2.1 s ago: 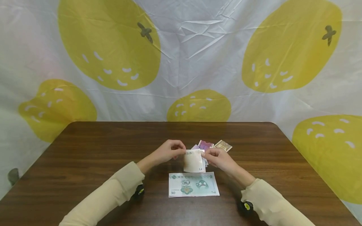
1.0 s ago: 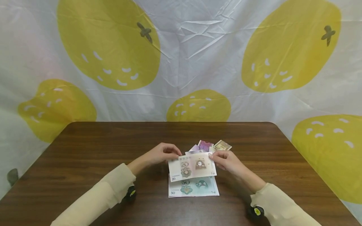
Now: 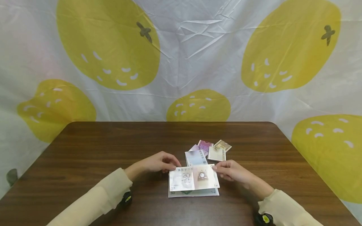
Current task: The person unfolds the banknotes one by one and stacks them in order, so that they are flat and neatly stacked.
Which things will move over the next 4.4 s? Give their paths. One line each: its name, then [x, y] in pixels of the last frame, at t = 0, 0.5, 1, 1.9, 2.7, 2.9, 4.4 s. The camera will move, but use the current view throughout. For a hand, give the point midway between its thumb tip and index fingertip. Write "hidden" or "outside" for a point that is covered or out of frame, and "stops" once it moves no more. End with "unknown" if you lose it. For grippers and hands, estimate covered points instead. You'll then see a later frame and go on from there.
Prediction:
left hand: [180, 165] [179, 169] [178, 169] [176, 170] [181, 159] [182, 156] [188, 154]
right hand: [214, 168] [214, 173] [213, 174] [213, 174] [214, 160] [214, 158] [205, 158]

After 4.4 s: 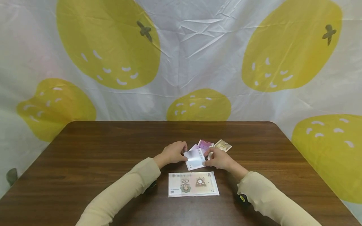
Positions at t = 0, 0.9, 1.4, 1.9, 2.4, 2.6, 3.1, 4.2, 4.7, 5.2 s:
blue 10 banknote: [195, 159] [195, 155] [195, 151] [194, 157] [194, 161] [195, 163] [196, 165] [193, 170] [194, 177] [194, 182]
left hand: [189, 154] [187, 150] [186, 148] [188, 148] [192, 147] [192, 151] [191, 153] [185, 156] [184, 163] [180, 168]
right hand: [205, 158] [207, 154] [208, 150] [206, 153] [205, 155] [205, 155] [206, 156] [211, 157] [212, 163] [211, 168]

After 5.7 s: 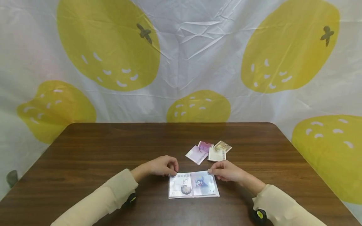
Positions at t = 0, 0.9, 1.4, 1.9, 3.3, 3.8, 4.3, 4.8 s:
left hand: [178, 170] [178, 171] [178, 171] [182, 160] [190, 151] stops
right hand: [210, 170] [211, 172] [211, 171] [212, 159] [206, 153] [206, 153] [206, 154] [205, 150]

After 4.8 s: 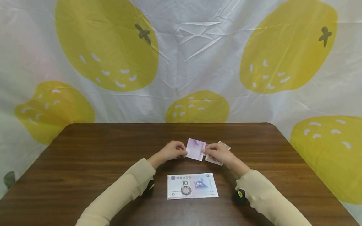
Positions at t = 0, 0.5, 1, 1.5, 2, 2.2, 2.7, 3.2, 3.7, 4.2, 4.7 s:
light purple 5 banknote: [196, 149] [194, 145] [194, 145] [193, 153] [195, 158] [195, 161] [196, 163] [195, 164] [190, 166] [192, 170] [192, 178]
left hand: [188, 150] [188, 149] [189, 150] [189, 145] [193, 148] [193, 151] [190, 153] [188, 153] [186, 154] [182, 159] [181, 166]
right hand: [204, 150] [204, 149] [204, 148] [204, 154] [205, 154] [205, 154] [203, 154] [204, 153] [207, 154] [210, 158] [211, 165]

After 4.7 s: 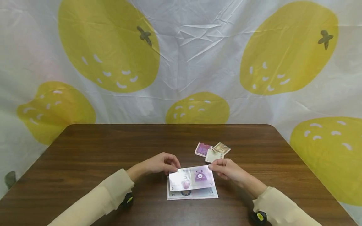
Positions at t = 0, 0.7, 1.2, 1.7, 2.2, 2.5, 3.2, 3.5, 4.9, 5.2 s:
light purple 5 banknote: [192, 178] [192, 184] stops
left hand: [181, 166] [180, 171] [179, 173] [179, 173] [180, 170] [183, 163] [192, 157] [197, 156] [207, 155] [205, 159]
right hand: [210, 166] [210, 172] [210, 174] [210, 175] [211, 172] [213, 166] [224, 156] [225, 153] [221, 157] [220, 157]

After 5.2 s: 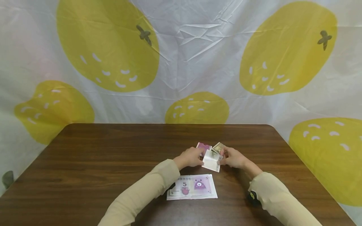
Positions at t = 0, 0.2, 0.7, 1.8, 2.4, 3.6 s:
pale green 1 banknote: [212, 161] [212, 161] [210, 154] [203, 146] [203, 152] [202, 165]
left hand: [204, 158] [203, 158] [202, 154] [199, 152] [196, 150] [196, 155]
right hand: [220, 157] [219, 156] [218, 153] [214, 148] [213, 151] [210, 155]

